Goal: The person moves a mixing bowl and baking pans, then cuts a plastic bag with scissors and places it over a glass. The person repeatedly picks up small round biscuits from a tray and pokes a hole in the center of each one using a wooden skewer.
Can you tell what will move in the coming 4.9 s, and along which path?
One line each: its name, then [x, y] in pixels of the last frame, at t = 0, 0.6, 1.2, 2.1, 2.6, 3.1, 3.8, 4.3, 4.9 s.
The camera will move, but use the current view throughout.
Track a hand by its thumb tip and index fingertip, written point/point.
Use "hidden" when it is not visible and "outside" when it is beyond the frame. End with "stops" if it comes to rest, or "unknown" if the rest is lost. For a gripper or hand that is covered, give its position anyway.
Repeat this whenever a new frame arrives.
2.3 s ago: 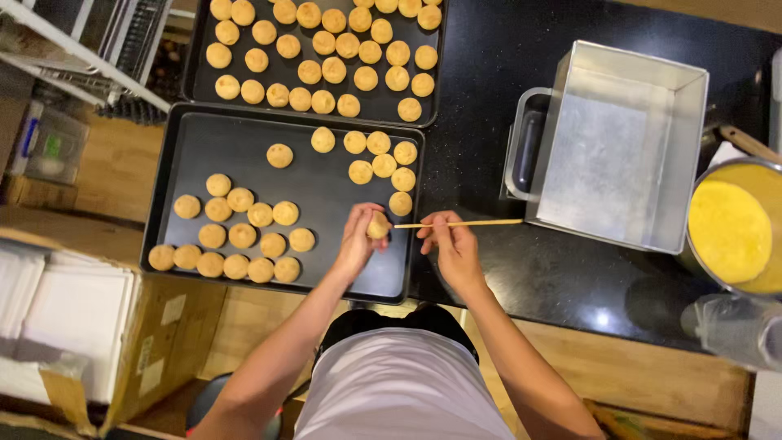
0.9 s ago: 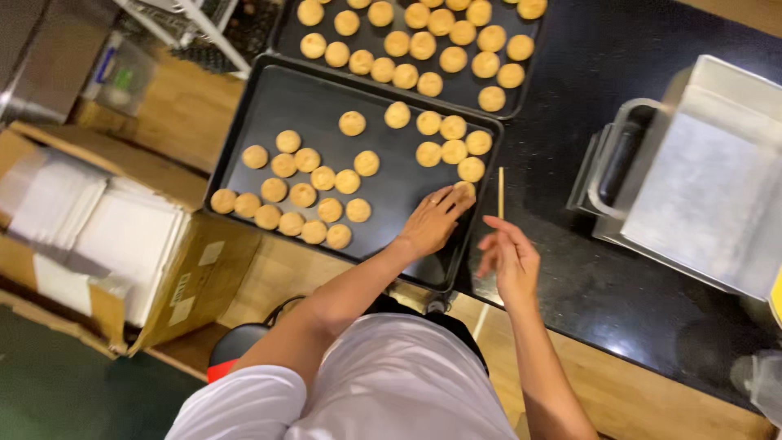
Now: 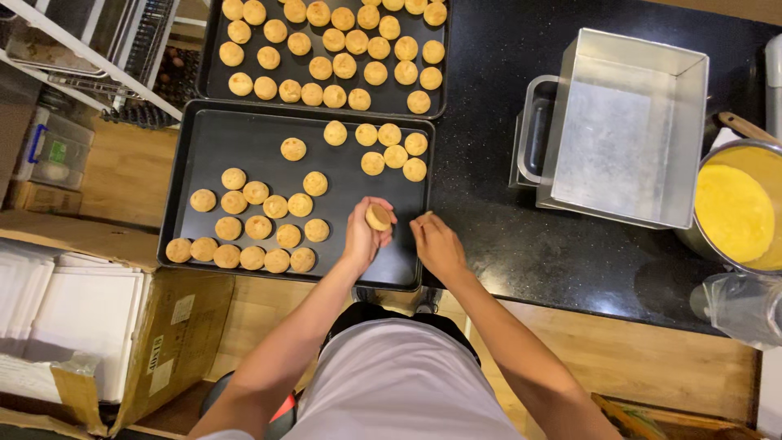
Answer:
wooden skewer: [445, 208] [450, 211] [462, 214] [440, 223] [495, 222] [486, 225] [485, 196] [494, 187] [533, 232]
small round biscuit: [379, 218] [388, 224] [394, 224] [400, 236] [402, 276] stops
small round biscuit: [414, 170] [414, 170] [414, 170] [414, 170] [414, 170] [414, 181] [423, 203] [423, 211] [414, 199]
small round biscuit: [395, 156] [395, 156] [395, 156] [395, 156] [395, 156] [404, 190] [420, 243] [421, 248] [415, 234]
small round biscuit: [373, 163] [373, 163] [373, 163] [373, 163] [373, 163] [354, 179] stops
left hand: [364, 197]/[387, 206] [376, 194]/[400, 211] [382, 195]/[405, 217] [393, 214]/[403, 230] [415, 228]/[408, 207] [420, 195]/[411, 170] [400, 184]/[427, 188] [400, 188]/[426, 191] [390, 176]/[419, 179]
right hand: [414, 221]/[418, 221] [409, 207]/[408, 217] [413, 213]/[407, 221] [415, 225]/[411, 231] [468, 218]/[460, 225] [461, 228]/[453, 237] [444, 190]/[440, 197] [451, 187]/[439, 201] [482, 214]/[468, 221]

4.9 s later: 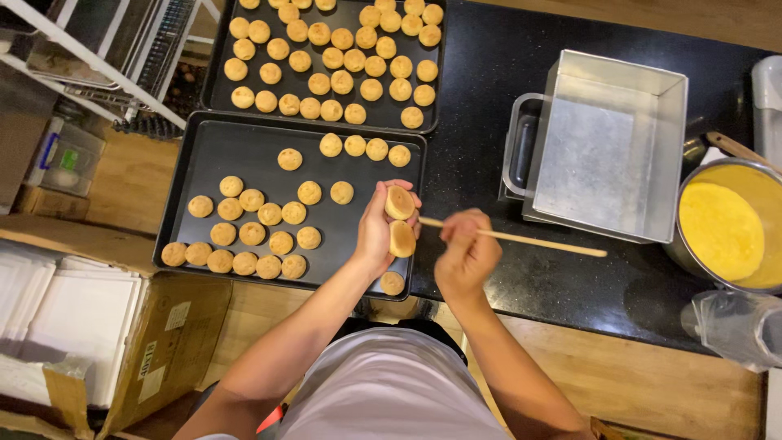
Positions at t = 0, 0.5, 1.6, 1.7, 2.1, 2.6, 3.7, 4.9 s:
wooden skewer: [511, 237] [463, 243] [510, 228] [510, 227] [479, 232] [457, 224] [491, 225] [476, 185]
small round biscuit: [398, 203] [389, 201] [403, 254] [405, 254] hidden hidden [397, 261] [397, 261]
small round biscuit: [401, 238] [396, 240] [436, 230] [435, 230] [415, 237] [414, 239] [399, 234] [399, 234]
small round biscuit: [342, 192] [342, 192] [342, 192] [342, 192] [342, 192] [342, 192] hidden [397, 223]
small round biscuit: [400, 155] [400, 155] [400, 155] [400, 155] [400, 155] [400, 155] [402, 147] [401, 186]
left hand: [379, 182]/[407, 187] [365, 186]/[395, 187] [409, 263]/[399, 241] [415, 267]/[406, 244] [411, 209]/[418, 220] [408, 217]/[418, 227] [415, 163]/[405, 137] [386, 173]/[410, 169]
right hand: [462, 219]/[449, 226] [422, 231]/[415, 239] [478, 220]/[459, 229] [476, 221]/[457, 231] [438, 225]/[427, 235] [430, 223]/[426, 232] [462, 219]/[452, 227] [434, 176]/[422, 186]

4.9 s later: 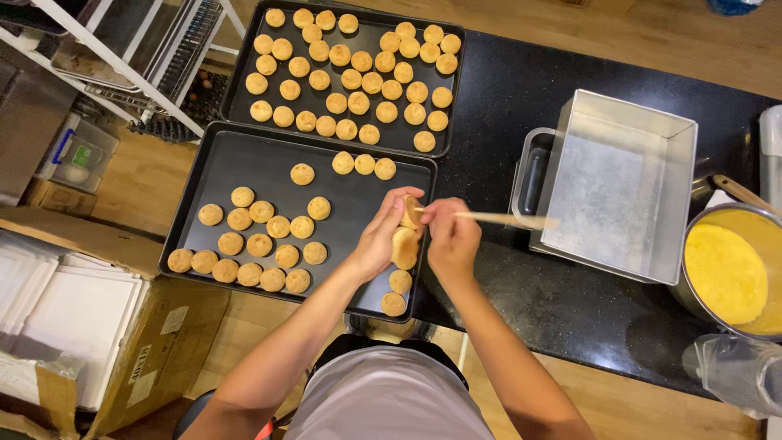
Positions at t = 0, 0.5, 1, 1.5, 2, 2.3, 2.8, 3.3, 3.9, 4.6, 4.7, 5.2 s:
wooden skewer: [484, 216] [467, 231] [472, 240] [486, 224] [484, 242] [482, 232] [467, 228] [466, 223] [491, 213] [481, 210] [486, 181] [502, 215]
small round biscuit: [404, 247] [410, 248] [405, 241] [409, 238] [414, 237] [412, 231] [408, 227] stops
small round biscuit: [411, 211] [421, 218] [415, 211] [408, 211] [416, 211] [413, 207] [410, 200] [408, 192] stops
small round biscuit: [385, 169] [385, 169] [385, 169] [385, 169] [385, 169] [385, 169] [385, 169] [383, 167] [426, 200] [424, 206] [423, 206] [406, 194]
small round biscuit: [364, 164] [364, 164] [364, 164] [364, 164] [364, 164] [364, 164] [364, 164] [382, 188] [417, 234] [414, 231] [413, 230] [400, 220]
left hand: [397, 198]/[420, 195] [413, 207]/[429, 203] [391, 199]/[417, 194] [384, 200]/[408, 194] [395, 202]/[413, 198] [403, 194]/[408, 190] [425, 203]/[408, 182] [392, 178]/[388, 151] [411, 179]/[439, 181] [424, 190]/[436, 191] [418, 194]/[431, 191] [387, 174]/[414, 174]
right hand: [444, 205]/[431, 213] [443, 210]/[434, 217] [433, 234]/[426, 241] [441, 224]/[428, 234] [443, 230]/[431, 237] [453, 220]/[443, 228] [441, 227]/[437, 237] [442, 222]/[437, 232] [456, 188]/[450, 193] [451, 195]/[443, 205] [445, 187]/[437, 202] [457, 199]/[448, 211]

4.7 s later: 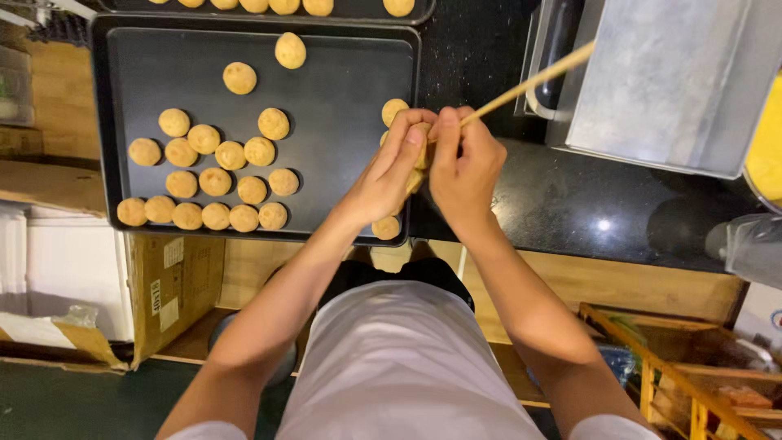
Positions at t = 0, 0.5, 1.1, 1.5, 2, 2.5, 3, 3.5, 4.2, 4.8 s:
wooden skewer: [511, 94] [545, 171] [572, 193] [501, 183] [489, 162] [508, 155] [509, 136] [471, 132] [488, 152] [503, 183]
small round biscuit: [420, 144] [396, 128] [400, 122] [406, 127] [423, 129] [394, 54] [404, 61] stops
small round biscuit: [413, 181] [396, 169] [402, 164] [405, 168] [423, 164] [412, 123] [403, 92] stops
small round biscuit: [290, 50] [290, 50] [290, 50] [290, 50] [290, 50] [290, 50] [290, 50] [303, 64] [387, 133] [407, 132]
small round biscuit: [240, 78] [240, 78] [240, 78] [240, 78] [240, 78] [240, 78] [240, 78] [288, 111] [391, 182] [412, 180]
left hand: [412, 137]/[429, 123] [361, 103]/[400, 96] [365, 105]/[409, 97] [370, 114]/[407, 102] [399, 113]/[425, 98] [407, 41]/[378, 39] [354, 69]/[317, 48] [322, 64]/[285, 42] [349, 127]/[404, 108] [385, 127]/[412, 107]
right hand: [449, 115]/[439, 136] [473, 153]/[459, 163] [464, 157]/[449, 167] [436, 169]/[430, 177] [445, 167]/[438, 171] [468, 157]/[455, 174] [467, 141]/[455, 159] [436, 146]/[428, 164] [409, 143]/[401, 151] [444, 149]/[434, 151]

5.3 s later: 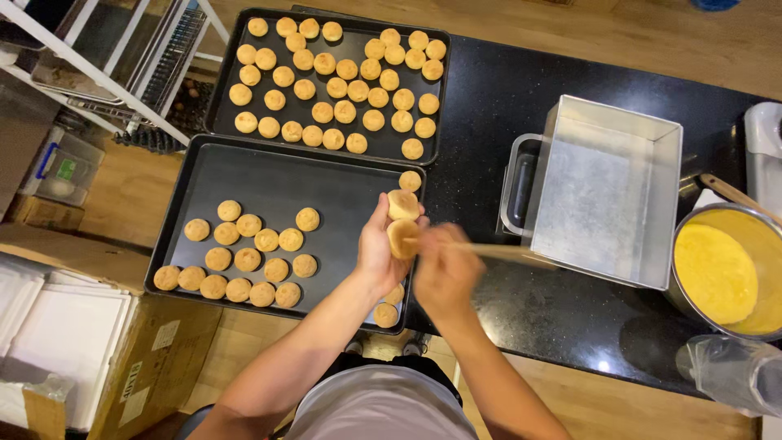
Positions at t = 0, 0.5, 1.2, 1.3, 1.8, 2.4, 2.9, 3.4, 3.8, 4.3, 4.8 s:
wooden skewer: [477, 248] [483, 221] [488, 238] [490, 245] [469, 242] [493, 232] [490, 249] [466, 201] [512, 271] [455, 229] [450, 233]
small round biscuit: [308, 219] [308, 219] [308, 219] [308, 219] [308, 212] [372, 217] [378, 228] [390, 230] [370, 213] [387, 217] [388, 223]
small round biscuit: [403, 205] [401, 210] [383, 172] [387, 169] [384, 177] stops
small round biscuit: [402, 238] [408, 239] [392, 213] [391, 210] [382, 196] stops
small round biscuit: [291, 240] [291, 240] [291, 240] [291, 240] [322, 242] [371, 246] [376, 265] [390, 267] [367, 244] [385, 253] [389, 252]
left hand: [378, 194]/[410, 200] [379, 202]/[398, 195] [393, 172]/[375, 164] [400, 168]/[380, 160] [322, 224]/[304, 196] [353, 207]/[370, 197] [357, 217]/[382, 205] [380, 226]/[395, 209] [350, 199]/[380, 196] [368, 202]/[390, 195] [374, 217]/[388, 214]
right hand: [432, 229]/[425, 238] [436, 222]/[424, 234] [458, 232]/[443, 240] [461, 238]/[447, 247] [440, 240]/[428, 252] [451, 220]/[438, 227] [424, 221]/[414, 228] [418, 212]/[407, 222] [449, 240]/[432, 244] [409, 233]/[400, 245] [413, 236]/[407, 247]

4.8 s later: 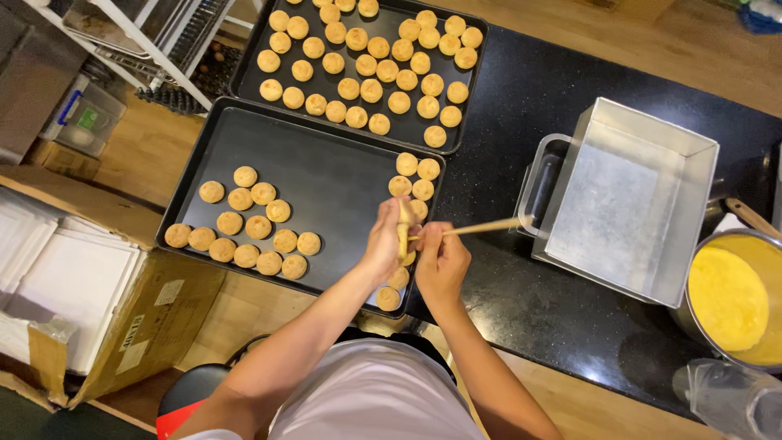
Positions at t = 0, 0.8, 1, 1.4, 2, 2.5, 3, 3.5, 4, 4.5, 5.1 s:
wooden skewer: [470, 229] [483, 252] [467, 245] [413, 230] [424, 216] [451, 225] [464, 248] [522, 285] [460, 232] [457, 233] [456, 243]
small round biscuit: [403, 242] [385, 228] stops
small round biscuit: [308, 243] [308, 243] [313, 253] [316, 247] [346, 237] [389, 227] [399, 233] [391, 221] [388, 227] hidden hidden
small round biscuit: [293, 266] [293, 266] hidden hidden hidden [385, 270] [395, 274] [389, 258] [390, 264] hidden hidden
left hand: [391, 205]/[405, 203] [377, 214]/[360, 195] [324, 262]/[314, 239] [330, 252]/[314, 236] [357, 238]/[345, 228] [368, 216]/[400, 214] [387, 224]/[412, 222] [368, 208]/[401, 209] [370, 219]/[390, 211] [365, 218]/[361, 211] [389, 230]/[368, 224]
right hand: [432, 227]/[425, 238] [451, 246]/[442, 255] [437, 243]/[430, 252] [394, 240]/[393, 244] [396, 221]/[394, 225] [405, 226]/[401, 232] [426, 232]/[416, 239] [454, 255]/[441, 257] [413, 246]/[404, 256] [426, 232]/[412, 244] [427, 244]/[416, 259]

